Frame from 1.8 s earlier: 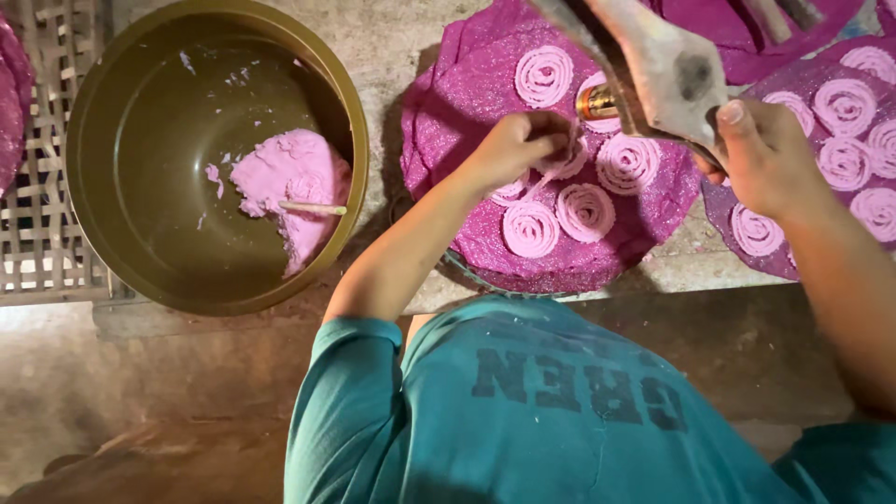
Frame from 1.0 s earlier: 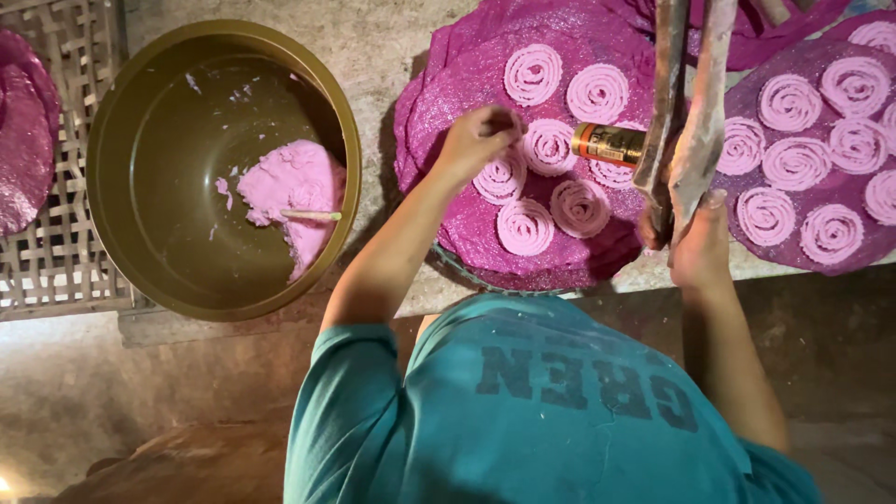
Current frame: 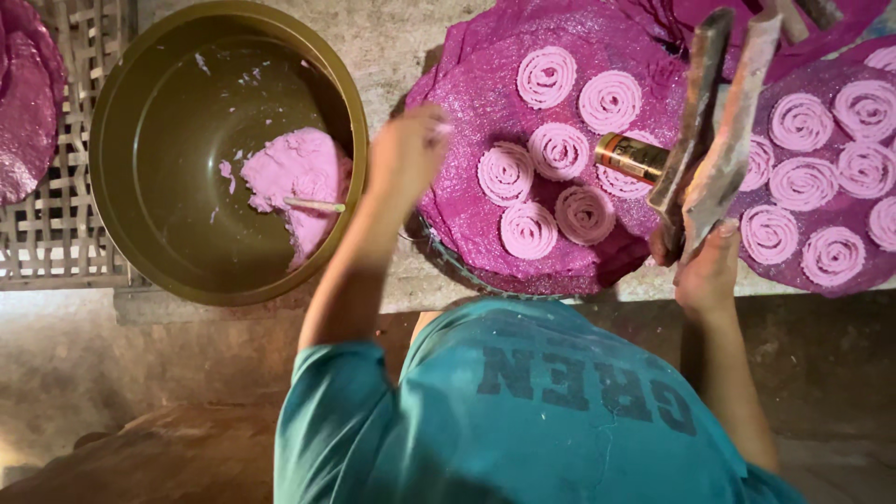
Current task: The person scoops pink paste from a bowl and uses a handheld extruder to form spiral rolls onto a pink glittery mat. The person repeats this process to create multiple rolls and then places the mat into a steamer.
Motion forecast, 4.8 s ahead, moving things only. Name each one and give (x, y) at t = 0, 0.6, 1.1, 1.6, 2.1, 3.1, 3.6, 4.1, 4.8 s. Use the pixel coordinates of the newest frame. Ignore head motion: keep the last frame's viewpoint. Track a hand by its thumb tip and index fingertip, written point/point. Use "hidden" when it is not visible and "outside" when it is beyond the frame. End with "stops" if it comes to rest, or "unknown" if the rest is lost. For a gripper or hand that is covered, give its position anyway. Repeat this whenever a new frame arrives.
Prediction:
wooden hand extruder with brass nozzle: (693, 168) (696, 160) (672, 171) (331, 364) (67, 301) (130, 245) (131, 252) (90, 249) (158, 226)
wooden scooping stick: (315, 204) (315, 204) (315, 204) (315, 204) (315, 204) (288, 217) (276, 222) (267, 200) (89, 225)
left hand: (442, 136)/(445, 120) (456, 171)/(465, 140) (459, 164)/(448, 110) (404, 377)/(410, 347) (180, 364)/(203, 338) (163, 227)/(114, 212) (167, 232)/(128, 232) (129, 237)/(71, 229) (191, 228)/(119, 174)
right hand: (741, 228)/(675, 210) (740, 227)/(667, 217) (712, 230)/(650, 221) (453, 374)/(406, 224) (222, 319)/(220, 272) (259, 188)/(259, 182) (294, 199)/(294, 209) (287, 186)/(320, 174) (161, 199)/(147, 184)

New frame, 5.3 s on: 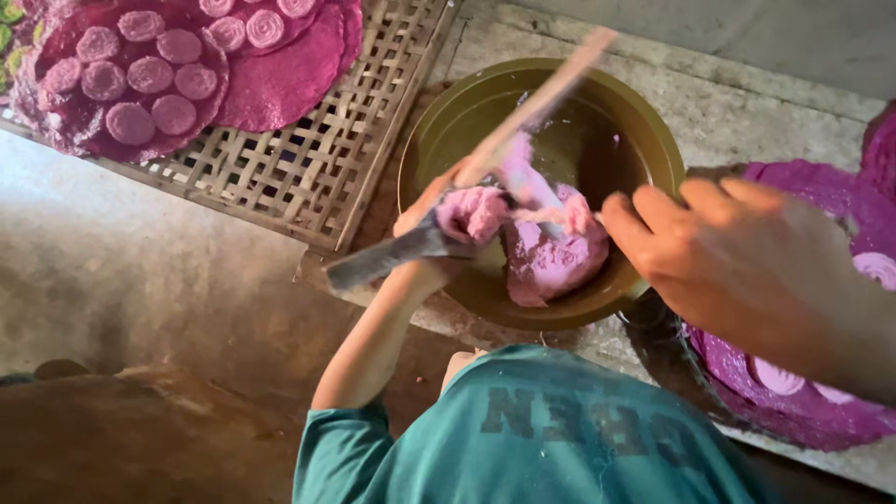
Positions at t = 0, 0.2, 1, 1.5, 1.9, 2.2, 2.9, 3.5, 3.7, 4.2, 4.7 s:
wooden hand extruder with brass nozzle: (465, 207) (500, 217) (420, 189) (452, 165) (360, 119) (585, 287) (759, 395) (884, 402) (872, 370) (810, 339) (848, 311)
wooden scooping stick: (549, 216) (545, 210) (531, 191) (532, 185) (516, 246) (533, 254) (596, 283) stops
pink glittery mat with spiral rolls: (826, 297) (826, 297) (826, 297) (826, 297) (826, 297) (826, 297) (826, 297) (667, 275) (685, 272) (750, 301) (750, 301)
left hand: (486, 217)/(480, 176) (531, 249)/(528, 191) (452, 189)/(421, 129) (476, 175)/(450, 131) (425, 163)/(378, 116) (544, 326)/(588, 285) (715, 427)/(742, 403) (588, 222)/(582, 203) (578, 265)/(556, 237) (681, 290)/(702, 270) (576, 223)/(581, 195)
right hand: (663, 242)/(650, 221) (558, 247)/(560, 236) (625, 238)/(612, 197) (567, 231)/(562, 203) (552, 271)/(540, 253) (738, 266)/(723, 146) (825, 445)/(860, 349) outside/(804, 400) (882, 488)/(795, 376) (866, 469)/(781, 354) (882, 425)/(787, 331)

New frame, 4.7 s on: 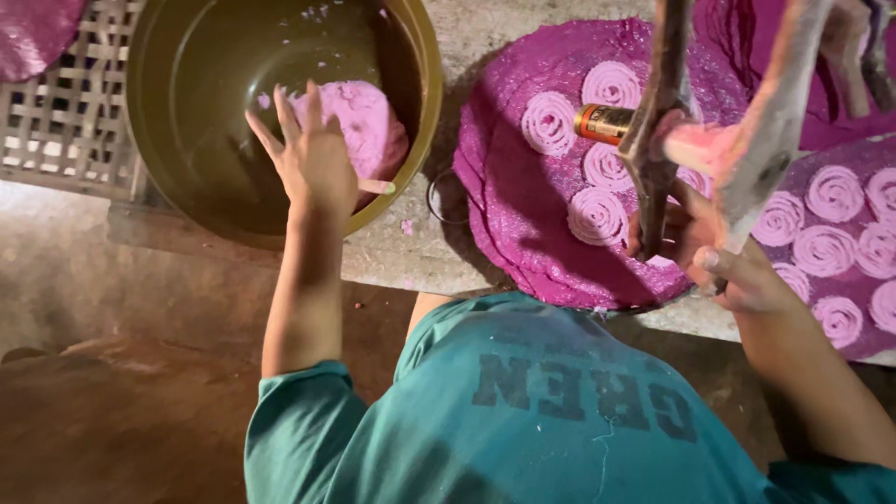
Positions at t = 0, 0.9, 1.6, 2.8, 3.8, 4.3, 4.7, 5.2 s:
wooden hand extruder with brass nozzle: (686, 143) (609, 184) (633, 170) (650, 177) (680, 155) (690, 149) (720, 178) (747, 217)
left hand: (382, 120)/(392, 87) (467, 80)/(511, 65) (463, 67)/(521, 56) (500, 64)/(536, 63) outside/(592, 24) (603, 167)/(615, 139) (552, 150)/(562, 132) (510, 152)/(527, 145)
right hand: (713, 255)/(646, 183) (675, 209)/(663, 249) (702, 191)/(723, 247) (710, 211)/(704, 258) (739, 197)/(707, 227) (745, 204)/(710, 214) (780, 258)/(712, 232) (796, 305)/(713, 241)

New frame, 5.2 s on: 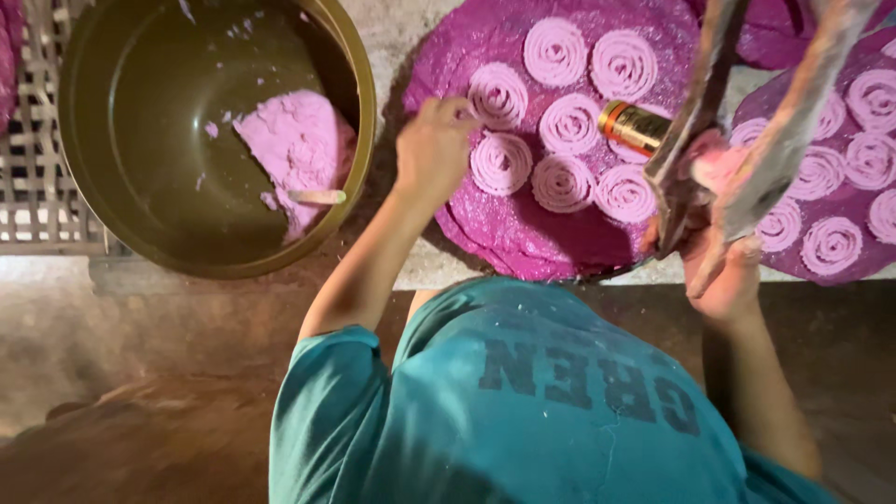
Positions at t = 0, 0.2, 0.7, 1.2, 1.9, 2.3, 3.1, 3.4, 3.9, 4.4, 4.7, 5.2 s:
wooden hand extruder with brass nozzle: (707, 165) (709, 162) (680, 115) outside outside outside outside outside hidden hidden hidden hidden
left hand: (460, 138)/(476, 128) (426, 159)/(424, 125) (425, 150)/(400, 109) (386, 239)/(375, 211) (528, 199)/(539, 166) outside outside outside outside outside outside outside
right hand: (756, 250)/(673, 197) (756, 248)/(670, 195) (751, 196)/(641, 175) outside (789, 236)/(822, 216) outside unknown

